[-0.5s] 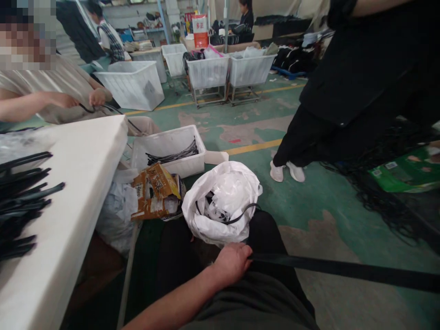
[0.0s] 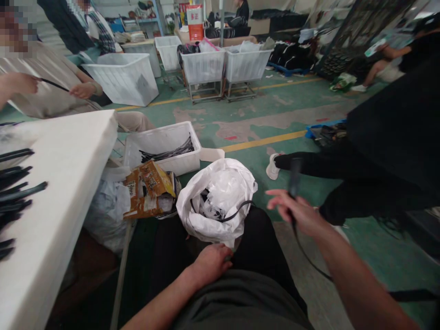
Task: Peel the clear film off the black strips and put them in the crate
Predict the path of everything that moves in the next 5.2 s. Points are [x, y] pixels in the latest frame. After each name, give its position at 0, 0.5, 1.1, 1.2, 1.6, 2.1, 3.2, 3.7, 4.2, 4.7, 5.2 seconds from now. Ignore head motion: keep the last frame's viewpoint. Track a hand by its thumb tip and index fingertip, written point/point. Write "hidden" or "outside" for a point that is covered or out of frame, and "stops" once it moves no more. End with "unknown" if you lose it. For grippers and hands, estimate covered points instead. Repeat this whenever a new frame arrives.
black strip: [313, 265] [223, 197] [240, 227] [241, 234] [261, 229] [223, 209] [219, 251] [213, 258] [211, 257] [181, 259] [163, 263]
clear film sleeve: hidden hidden [227, 239] [230, 239] [231, 241] [229, 244] [193, 218] [185, 221] [188, 225] [127, 235] [104, 260]
left hand: [231, 265]/[233, 258] [195, 255]/[198, 254] [219, 230]/[230, 235] [226, 233]/[235, 237] [232, 237]/[235, 243] [232, 243]/[233, 247] [196, 219]/[199, 223] [184, 216]/[189, 217] [188, 221]/[194, 220] [132, 250]/[137, 244] [133, 266]/[135, 261]
right hand: [282, 193]/[271, 194] [216, 198]/[217, 200] [231, 232]/[222, 235] [235, 243]/[224, 245] [248, 234]/[239, 244] [218, 215]/[222, 221] [217, 262]/[227, 287] [212, 277]/[226, 303] [212, 270]/[224, 296] [187, 265]/[192, 272] [179, 260]/[188, 270]

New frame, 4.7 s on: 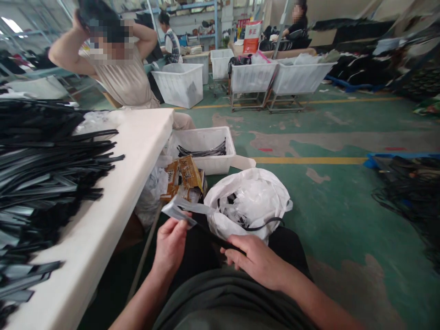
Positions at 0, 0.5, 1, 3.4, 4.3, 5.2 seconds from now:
black strip: [221, 242] [201, 241] [211, 250] [239, 168] hidden hidden
clear film sleeve: [183, 207] [158, 222] [168, 239] [236, 168] hidden hidden
black strip: [265, 224] [265, 224] [265, 224] [265, 224] [249, 224] [281, 255]
left hand: [187, 220]/[187, 217] [178, 235]/[177, 233] [203, 248]/[203, 250] [185, 163]/[186, 165] [240, 218]/[241, 226] [262, 213]/[270, 220]
right hand: [225, 250]/[226, 258] [214, 245]/[221, 256] [217, 247]/[223, 257] [294, 160]/[291, 175] [254, 225]/[255, 225] [319, 311]/[314, 303]

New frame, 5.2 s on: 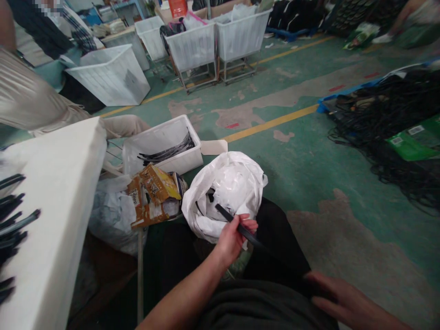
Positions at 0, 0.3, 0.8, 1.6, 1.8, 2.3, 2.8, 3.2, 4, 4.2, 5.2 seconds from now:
black strip: [265, 250] [261, 230] [272, 231] [243, 227] [242, 226] [226, 206] [219, 198] [237, 237] [231, 240] [206, 248] [194, 275]
clear film sleeve: hidden hidden [229, 214] [242, 243] [245, 253] [235, 240] [230, 237] [207, 228] [207, 240] [144, 247] [127, 304]
left hand: [235, 213]/[246, 216] [250, 219]/[262, 228] [233, 217]/[229, 217] [238, 241]/[236, 240] [243, 260]/[236, 253] [238, 266]/[239, 265] [237, 270]/[236, 270] [205, 225]/[207, 228] [210, 240]/[211, 241] [150, 258]/[155, 253] [153, 307]/[162, 297]
right hand: [312, 295]/[305, 284] [265, 234]/[262, 243] [273, 231]/[270, 241] [244, 233]/[238, 237] [246, 235]/[242, 241] [233, 217]/[230, 220] [226, 206]/[223, 209] [244, 248]/[253, 261] [224, 250]/[232, 259] [209, 271]/[216, 275] [187, 293]/[202, 297]

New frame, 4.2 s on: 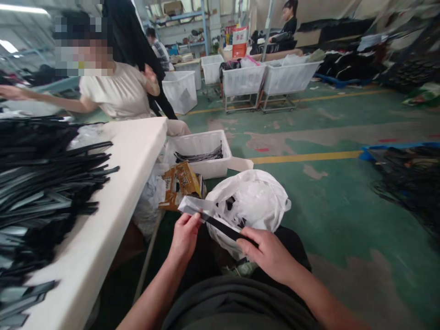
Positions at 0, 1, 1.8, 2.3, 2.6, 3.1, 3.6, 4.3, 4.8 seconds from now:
black strip: [230, 232] [208, 254] [238, 250] [240, 248] [240, 234] [227, 163] hidden hidden hidden
clear film sleeve: [195, 206] [169, 245] [186, 238] [218, 241] [236, 233] [224, 164] hidden hidden hidden
clear film sleeve: hidden hidden hidden hidden hidden hidden hidden [263, 200] [252, 207]
left hand: [199, 214]/[199, 215] [189, 252]/[191, 252] [209, 243]/[209, 246] [228, 242]/[228, 231] [178, 214]/[178, 214] [178, 165]/[180, 166] [195, 188]/[196, 185] [224, 226]/[224, 229] [257, 219]/[261, 214]
right hand: [238, 239]/[241, 246] [215, 253]/[224, 261] [252, 253]/[255, 261] [249, 251]/[250, 258] unknown

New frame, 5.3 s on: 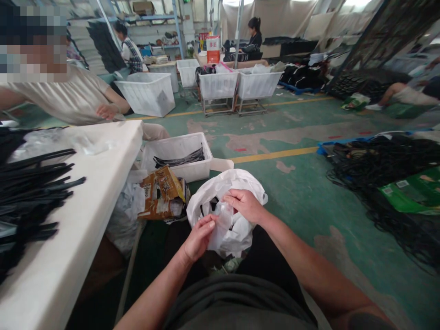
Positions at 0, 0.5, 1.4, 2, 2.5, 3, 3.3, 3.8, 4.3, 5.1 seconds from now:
clear film sleeve: [221, 223] [215, 225] [142, 214] [159, 226] [185, 217] [230, 238] [219, 232] [198, 222] [191, 222] [157, 239]
black strip: hidden hidden [201, 210] [206, 203] [222, 201] [265, 282] [237, 241] [230, 241] [221, 239] [181, 250]
left hand: [216, 223]/[220, 226] [214, 248]/[216, 248] [148, 234]/[148, 233] [166, 248]/[166, 244] [200, 220]/[203, 223] [232, 233]/[234, 235] [219, 229]/[222, 229] [200, 222]/[204, 221] [196, 225]/[199, 226] [182, 246]/[185, 250]
right hand: [224, 198]/[228, 207] [215, 195]/[216, 201] [197, 210]/[200, 213] [201, 207]/[203, 210] [239, 212]/[240, 220] [275, 301]/[276, 304] [236, 237]/[233, 242] [242, 248]/[238, 251] [225, 244]/[218, 228] [191, 246]/[181, 235]

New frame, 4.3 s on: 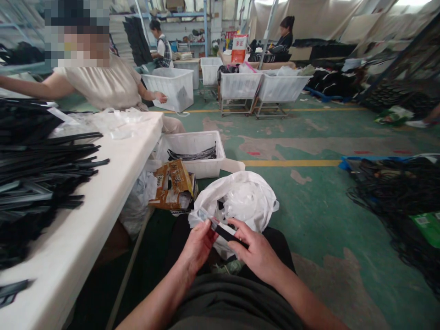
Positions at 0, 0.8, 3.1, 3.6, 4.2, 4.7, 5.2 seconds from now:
clear film sleeve: [203, 215] [169, 226] [208, 224] [234, 207] hidden hidden hidden
black strip: [231, 237] [190, 240] [211, 224] [236, 207] hidden hidden hidden
left hand: [207, 219]/[210, 221] [191, 236]/[193, 241] [164, 211]/[164, 210] [178, 189]/[178, 189] [189, 214]/[187, 208] [191, 233]/[190, 232] [190, 231]/[190, 232]
right hand: [235, 243]/[229, 226] [200, 238]/[192, 226] unknown

